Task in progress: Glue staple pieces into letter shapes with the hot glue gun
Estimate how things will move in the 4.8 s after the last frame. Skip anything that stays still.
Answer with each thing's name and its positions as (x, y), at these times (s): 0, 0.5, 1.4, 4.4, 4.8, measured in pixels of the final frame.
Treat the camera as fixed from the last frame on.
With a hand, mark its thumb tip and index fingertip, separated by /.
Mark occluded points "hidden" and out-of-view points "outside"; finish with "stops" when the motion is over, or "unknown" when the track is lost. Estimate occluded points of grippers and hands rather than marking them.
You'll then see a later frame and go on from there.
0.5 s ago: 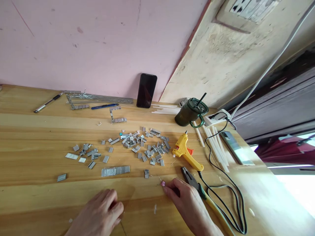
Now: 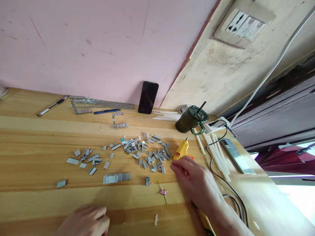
C-shaped staple assembly: (117, 178) (117, 178) (116, 179) (104, 206) (104, 206)
shiny segmented staple strip: hidden hidden hidden (159, 147) (141, 198)
right hand: (172, 163)/(169, 168) (156, 143)/(158, 141) (127, 182)/(127, 176) (158, 149)/(158, 153) (142, 204)/(137, 203)

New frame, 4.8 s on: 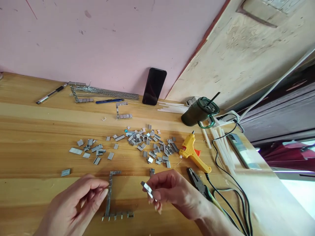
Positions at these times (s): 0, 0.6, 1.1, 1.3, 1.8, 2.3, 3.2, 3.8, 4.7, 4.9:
C-shaped staple assembly: (109, 198) (108, 198) (107, 198) (107, 198) (107, 197) (107, 194) (102, 197) stops
shiny segmented staple strip: (148, 190) (129, 172) (129, 172) (129, 173) (126, 171) (128, 169) (142, 155) (133, 162) hidden hidden
gray staple strip: (96, 148) (96, 148) (96, 148) (96, 148) (96, 148) (96, 148) (96, 148) (97, 150) (99, 146) (107, 162)
left hand: (107, 190)/(106, 189) (110, 172)/(115, 170) (111, 172)/(118, 172) (112, 172)/(117, 171) (111, 172)/(118, 174) (109, 169)/(116, 169) (79, 148)/(80, 145) (93, 154)/(94, 152) (97, 146)/(102, 149) (108, 157)/(112, 159)
right hand: (149, 197)/(143, 194) (135, 170)/(133, 175) (134, 175)/(134, 178) (135, 174)/(132, 175) (134, 170)/(130, 175) (135, 174)/(130, 174) (147, 158)/(143, 157) (134, 164)/(130, 161) (129, 167)/(125, 168) (130, 170)/(124, 165)

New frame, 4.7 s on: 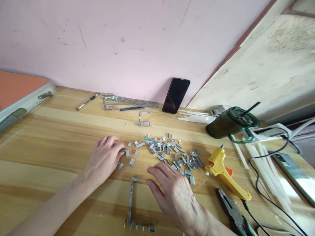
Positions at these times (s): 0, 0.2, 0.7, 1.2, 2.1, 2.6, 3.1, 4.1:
gray staple strip: (122, 150) (131, 167) (147, 190) (149, 193) (144, 179) (146, 179) (145, 179) (155, 198)
left hand: (121, 150)/(125, 153) (132, 162)/(135, 164) (145, 188)/(147, 194) (148, 187)/(146, 195) (138, 176)/(141, 183) (138, 175)/(144, 181) (136, 176)/(139, 182) (138, 181)/(138, 182)
right hand: (151, 176)/(147, 175) (153, 179)/(147, 173) (153, 191)/(148, 194) (151, 197)/(146, 193) (151, 179)/(150, 183) (154, 177)/(151, 177) (152, 181)/(151, 182) (221, 172)/(221, 162)

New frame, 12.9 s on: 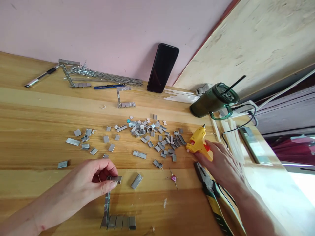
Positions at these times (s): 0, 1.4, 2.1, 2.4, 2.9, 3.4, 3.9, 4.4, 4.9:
gray staple strip: (136, 182) (144, 179) (142, 177) (137, 173) (130, 176) (128, 176) stops
left hand: (120, 178)/(114, 182) (119, 178)/(114, 181) (121, 178)/(116, 180) (116, 177)/(118, 180) stops
right hand: (198, 150)/(204, 143) (150, 178)/(150, 185) (148, 179)/(147, 183) (143, 174)/(143, 180) (137, 174)/(138, 184) (136, 175)/(135, 183) (136, 174)/(135, 183) (138, 177)/(134, 183) (139, 177)/(134, 183)

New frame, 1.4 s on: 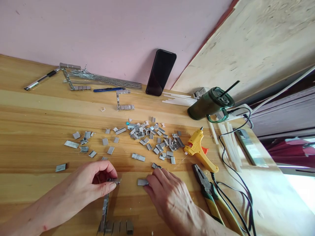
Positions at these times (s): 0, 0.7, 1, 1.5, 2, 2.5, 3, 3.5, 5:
gray staple strip: (143, 182) (141, 180) (136, 176) (129, 179) (127, 179) (126, 178) (126, 178) (126, 178) (127, 182)
left hand: (118, 181)/(113, 184) (119, 181)/(114, 183) (115, 180)/(116, 183) (113, 177)/(118, 183) (115, 177)/(118, 182) (115, 177)/(119, 183) (115, 176)/(117, 183) (116, 177)/(118, 183) (112, 182)/(115, 181)
right hand: (149, 180)/(148, 188) (147, 182)/(146, 185) (141, 177)/(142, 183) (135, 177)/(137, 187) (135, 178)/(134, 186) (134, 177)/(134, 187) (137, 180)/(133, 186) (138, 180)/(133, 186) (139, 182)/(135, 189)

